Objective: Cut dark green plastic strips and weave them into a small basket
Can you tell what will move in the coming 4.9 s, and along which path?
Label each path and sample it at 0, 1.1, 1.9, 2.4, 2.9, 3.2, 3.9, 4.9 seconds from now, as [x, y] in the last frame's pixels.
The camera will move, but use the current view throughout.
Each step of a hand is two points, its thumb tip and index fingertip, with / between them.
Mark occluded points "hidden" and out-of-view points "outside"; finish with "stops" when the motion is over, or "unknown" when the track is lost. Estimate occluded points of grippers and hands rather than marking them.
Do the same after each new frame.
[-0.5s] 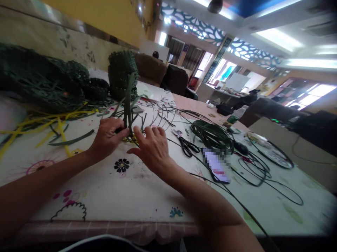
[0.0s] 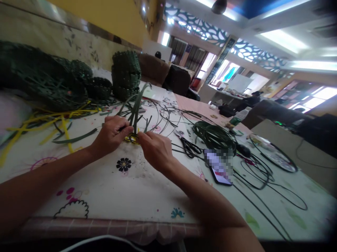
unfinished green and yellow basket: [134, 133] [137, 128] [139, 128] stops
left hand: [133, 127]/[126, 133] [127, 121]/[128, 114] [123, 119]/[124, 114] [123, 121]/[126, 117] [122, 121]/[125, 119] [123, 121]/[126, 120] [126, 124]/[125, 123] [121, 126]/[131, 122]
right hand: [140, 138]/[139, 139] [153, 128]/[151, 126] [156, 128]/[154, 126] [158, 130]/[156, 127] [160, 130]/[158, 128] [161, 130]/[158, 128] [159, 130]/[158, 127] [158, 129]/[155, 126]

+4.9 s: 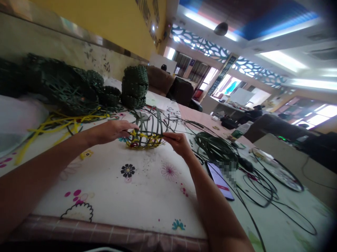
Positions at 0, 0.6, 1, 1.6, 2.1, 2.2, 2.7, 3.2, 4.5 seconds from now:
long dark green plastic strip: [237, 193] [235, 195] [237, 196] [237, 202] [236, 200] [236, 201] [236, 200] [237, 193] [180, 148]
right hand: [163, 138]/[160, 135] [160, 139]/[157, 135] [157, 139]/[154, 135] [148, 140]/[146, 141] [144, 143]/[145, 145] [144, 143]/[145, 145] [148, 141]/[150, 140] [147, 142]/[149, 145] [149, 139]/[151, 145]

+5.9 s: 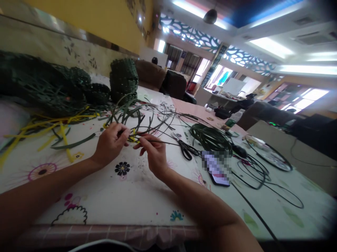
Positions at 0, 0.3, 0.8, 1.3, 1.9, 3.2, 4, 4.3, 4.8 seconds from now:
long dark green plastic strip: [171, 143] [170, 141] [179, 133] [172, 134] [170, 134] [171, 147] [173, 152] [172, 145] [173, 143]
left hand: [129, 130]/[128, 135] [130, 131]/[128, 136] [132, 134]/[130, 137] [136, 137]/[134, 133] [133, 136]/[132, 137] [131, 134]/[126, 137] [134, 137]/[133, 138] [131, 135]/[128, 139] [135, 141]/[131, 144]
right hand: [140, 138]/[139, 142] [137, 149]/[130, 152] [143, 135]/[142, 138] [141, 139]/[137, 143] [139, 141]/[134, 144] [141, 139]/[138, 142] [140, 140]/[135, 143] [143, 136]/[139, 140] [143, 137]/[140, 141]

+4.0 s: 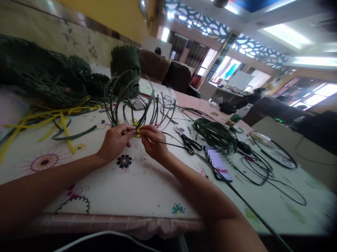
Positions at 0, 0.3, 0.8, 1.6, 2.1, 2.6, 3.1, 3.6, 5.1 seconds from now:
long dark green plastic strip: [176, 146] [176, 139] [176, 136] [176, 134] [169, 137] [172, 136] [178, 135] [179, 137] [177, 131]
left hand: [136, 130]/[136, 131] [133, 127]/[130, 131] [137, 134]/[133, 137] [138, 135]/[138, 136] [140, 141]/[141, 143] [140, 134]/[141, 137] [138, 128]/[136, 130] [132, 124]/[131, 126] [135, 128]/[131, 132]
right hand: [142, 133]/[137, 136] [145, 129]/[141, 133] [146, 130]/[142, 134] [145, 132]/[145, 135] [144, 136]/[145, 137] [145, 131]/[147, 133] [145, 130]/[143, 131] [147, 132]/[144, 134] [140, 138]/[139, 134]

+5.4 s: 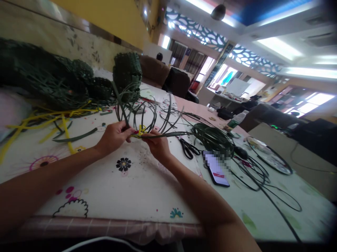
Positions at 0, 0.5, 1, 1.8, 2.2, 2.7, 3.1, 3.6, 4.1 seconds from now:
long dark green plastic strip: [176, 134] [177, 131] [177, 132] [180, 127] [190, 121] [203, 112] [219, 113] [223, 122] [225, 123]
left hand: [135, 129]/[131, 133] [138, 132]/[135, 131] [144, 143]/[147, 140] [135, 127]/[131, 126] [138, 130]/[137, 124] [136, 129]/[132, 132] [142, 140]/[138, 137] [138, 133]/[134, 136] [136, 132]/[131, 135]
right hand: [143, 138]/[140, 136] [143, 139]/[141, 140] [144, 143]/[140, 141] [138, 140]/[137, 139] [144, 135]/[142, 139] [142, 137]/[141, 139] [141, 141]/[141, 145] [139, 140]/[137, 139] [138, 141]/[134, 140]

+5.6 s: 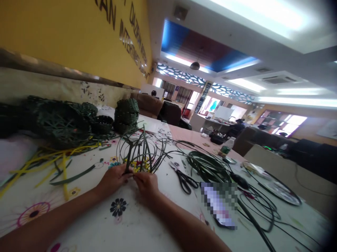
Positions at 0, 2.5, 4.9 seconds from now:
unfinished green and yellow basket: [137, 163] [119, 142] [122, 146]
long dark green plastic strip: [195, 161] [157, 151] [146, 160]
left hand: [134, 173]/[132, 174] [114, 156]/[110, 157] [117, 159]/[114, 158]

